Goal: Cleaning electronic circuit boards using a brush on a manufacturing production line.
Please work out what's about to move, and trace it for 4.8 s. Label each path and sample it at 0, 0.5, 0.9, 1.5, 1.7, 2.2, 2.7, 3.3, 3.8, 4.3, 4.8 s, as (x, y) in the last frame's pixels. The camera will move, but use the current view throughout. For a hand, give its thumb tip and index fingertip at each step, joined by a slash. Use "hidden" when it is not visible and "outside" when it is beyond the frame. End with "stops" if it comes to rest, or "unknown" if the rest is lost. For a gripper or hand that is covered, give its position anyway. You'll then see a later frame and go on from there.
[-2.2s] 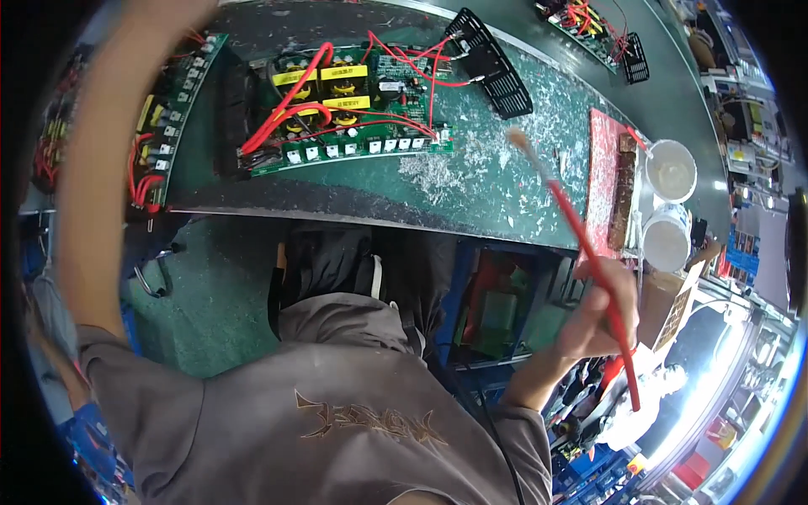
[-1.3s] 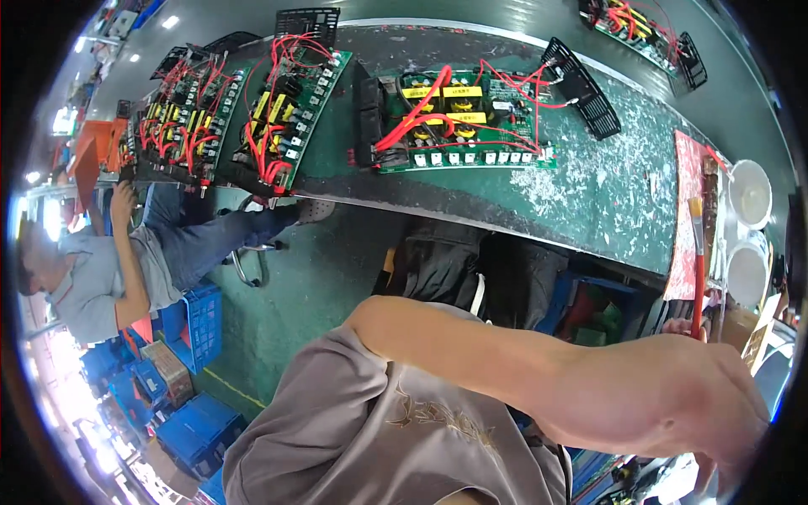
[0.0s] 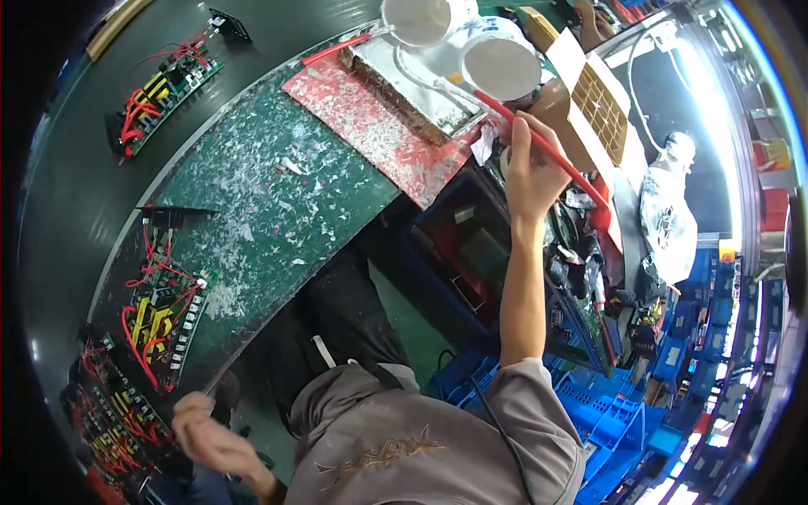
red-handled brush: (533, 136) (512, 127) (520, 133) (224, 413) (214, 431) (216, 430) (221, 421) (217, 393) (230, 377) (232, 365) (251, 352)
green circuit board with red wires: (164, 303) (164, 303) (166, 311) (179, 363) (191, 356) (188, 359) (182, 366) (178, 369) stops
left hand: (194, 426)/(201, 412) (125, 368)/(106, 360) (149, 364)/(127, 346) (185, 399)/(146, 433) (192, 393)/(150, 415) (192, 393)/(149, 417) (188, 396)/(146, 420) (185, 396)/(145, 422) stops
right hand: (520, 126)/(519, 119) (499, 117)/(500, 110) (512, 118)/(506, 119) (267, 481)/(263, 451) (245, 484)/(235, 457) (241, 476)/(233, 450) (248, 476)/(240, 444) (240, 445)/(237, 410) (257, 436)/(253, 394) (263, 430)/(252, 374) (271, 398)/(272, 357)

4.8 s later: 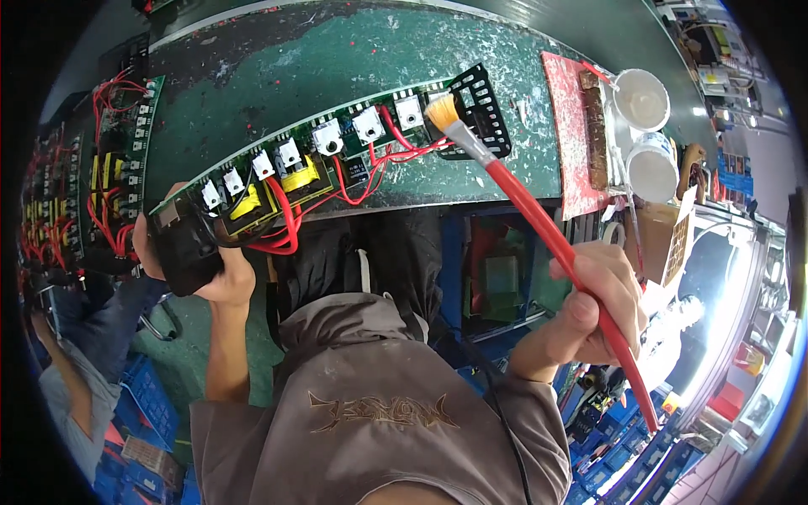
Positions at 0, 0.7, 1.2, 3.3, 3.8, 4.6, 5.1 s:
red-handled brush: (552, 240) (532, 229) (603, 205) (599, 262) (652, 353) (691, 374) (634, 327)
green circuit board with red wires: (313, 167) (290, 148) outside outside stops
green circuit board with red wires: outside outside outside hidden (309, 90) (344, 112) (335, 114)
left hand: (214, 212)/(136, 220) (224, 215)/(138, 172) outside unknown
right hand: (570, 294)/(579, 258) (598, 327)/(594, 275) (633, 245)/(619, 223) (601, 271)/(603, 248) (631, 392)/(624, 377) (634, 464)/(646, 483) (618, 405)/(635, 360)

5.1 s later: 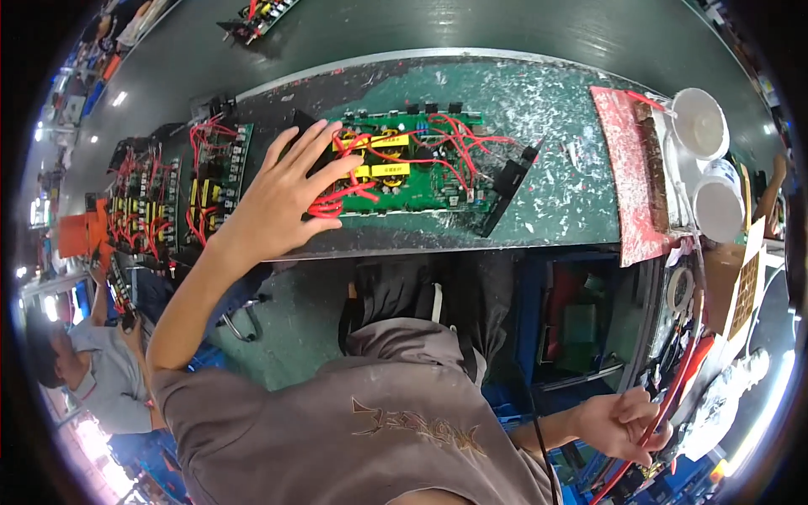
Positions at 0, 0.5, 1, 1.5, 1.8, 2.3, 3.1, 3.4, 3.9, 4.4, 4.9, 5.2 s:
red-handled brush: (675, 385) (675, 367) (670, 355) (663, 345) (661, 354) (659, 352) (653, 364) (656, 355) (663, 335) (687, 326) (707, 285) (706, 277)
green circuit board with red wires: (401, 164) (402, 165) (405, 168) (405, 164) (410, 165) (413, 164) (419, 166) (408, 167) (401, 165) (403, 163) (390, 161) (393, 162)
left hand: (334, 221)/(357, 160) (358, 211)/(360, 163) (383, 216)/(386, 146) (390, 201)/(397, 140) (421, 218)/(409, 137) (416, 203)/(415, 141) (424, 201)/(426, 140) (423, 201)/(413, 141) (360, 212)/(378, 149) (340, 186)/(350, 149) (334, 137)/(337, 96) (343, 138)/(344, 102)
right hand: (640, 470)/(670, 423) (660, 439)/(673, 380) (662, 427)/(668, 374) (665, 406)/(665, 357) (661, 413)/(664, 366) (658, 411)/(657, 367) (653, 418)/(654, 372) (655, 414)/(653, 372) (665, 396)/(665, 356) (690, 330)/(695, 310) (708, 275)/(711, 269) (707, 266)/(709, 261)

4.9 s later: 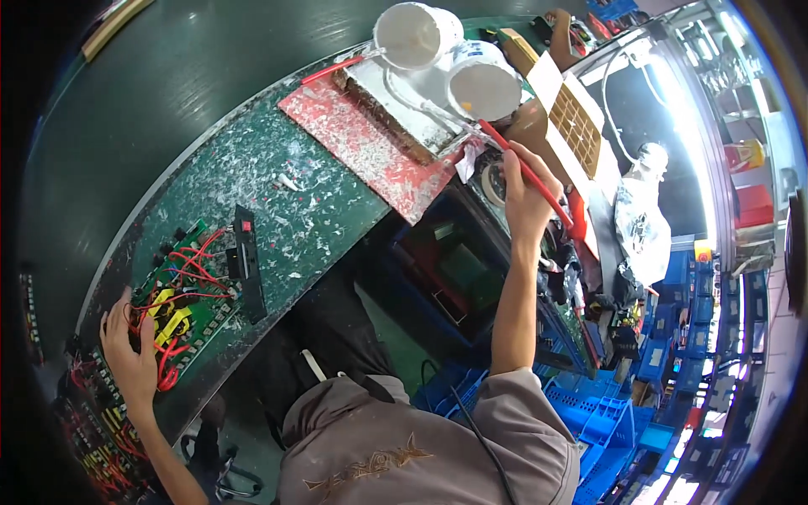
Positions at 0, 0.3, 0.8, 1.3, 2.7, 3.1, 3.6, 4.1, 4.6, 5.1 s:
red-handled brush: (519, 164) (510, 160) (478, 165) (497, 175) (499, 185) (503, 185) (495, 199) (489, 198) (500, 209) (460, 245)
green circuit board with red wires: (187, 300) (188, 300) (188, 298) (188, 297) (184, 304) (186, 302) (187, 301) (190, 304) (189, 303) (174, 317)
left hand: (139, 321)/(119, 289) (142, 318)/(126, 289) (143, 318)/(127, 294) (142, 315)/(129, 295) (172, 291)/(151, 277) (175, 293)/(157, 279) (184, 271)/(165, 241) (184, 269)/(173, 248) (184, 266)/(183, 228) (141, 316)/(116, 276)
right hand: (512, 156)/(512, 146) (502, 150)/(503, 143) (467, 160)/(471, 146) (488, 169)/(490, 156) (503, 190)/(500, 173) (507, 192)/(505, 176) (507, 209)/(503, 191) (500, 207)/(496, 189) (514, 222)/(510, 205) (497, 283)/(488, 254)

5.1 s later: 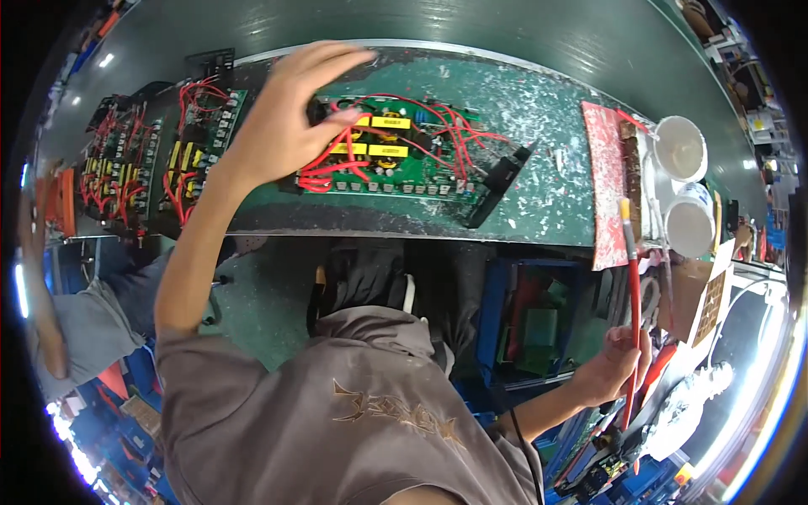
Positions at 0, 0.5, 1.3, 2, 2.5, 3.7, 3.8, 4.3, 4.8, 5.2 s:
red-handled brush: (634, 309) (412, 275) (410, 257) (414, 254) (436, 256) (481, 281) (488, 283) (506, 282) (520, 284) (532, 277)
green circuit board with red wires: (394, 145) (374, 146) (363, 152) (365, 151) (372, 151) (391, 148) stops
left hand: (357, 111)/(379, 59) (316, 106)/(327, 84) (308, 105)/(322, 87) (307, 104)/(309, 71) (309, 103)/(304, 66) (314, 99)/(302, 66) (316, 98)/(305, 66) (306, 105)/(302, 71) stops
right hand: (635, 352)/(641, 330) (410, 294)/(416, 259) (404, 272)/(410, 237) (411, 266)/(412, 236) (429, 265)/(429, 239) (466, 281)/(472, 260) (472, 288)/(481, 266) (485, 284)/(495, 263) (496, 281)/(507, 257) (513, 274)/(522, 250)

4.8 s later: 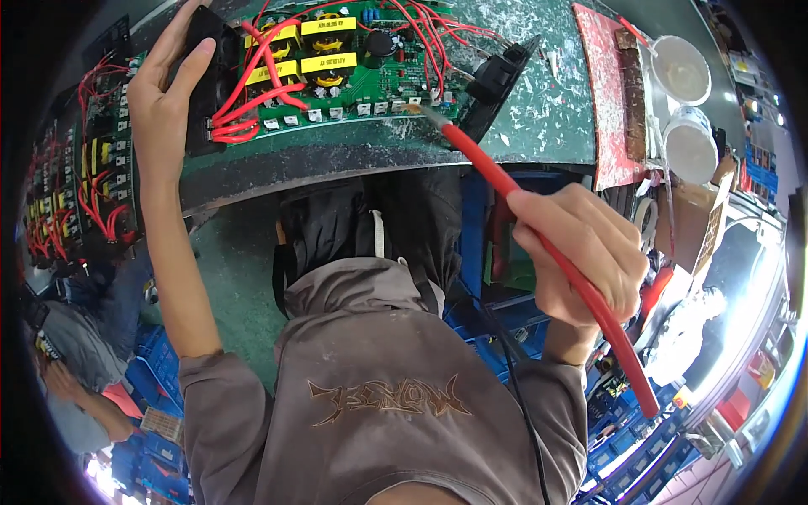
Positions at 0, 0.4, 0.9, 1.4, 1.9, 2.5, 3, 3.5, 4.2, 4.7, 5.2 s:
red-handled brush: (545, 234) (562, 224) (567, 224) (566, 216) (696, 244) (683, 210) (691, 233) (546, 233) (511, 224) (547, 216) (506, 222)
green circuit board with red wires: (335, 66) (331, 64) (334, 66) (336, 65) (328, 73) (330, 63) (351, 66) (338, 62) stops
left hand: (205, 39)/outside (205, 38)/outside (205, 37)/outside (206, 36)/outside (191, 48)/(192, 6) (189, 46)/(188, 7) (210, 42)/(207, 6) (206, 40)/(199, 3) (225, 31)/(189, 4) (230, 57)/(222, 6) (231, 57)/(225, 4)
right hand: (509, 228)/(527, 196) (534, 219)/(549, 187) (544, 205)/(552, 179) (546, 199)/(557, 175) (708, 246)/(701, 236) (688, 204)/(684, 198) (694, 239)/(688, 226) (524, 233)/(543, 200) (499, 229)/(514, 199) (527, 208)/(543, 183) (493, 230)/(504, 203)

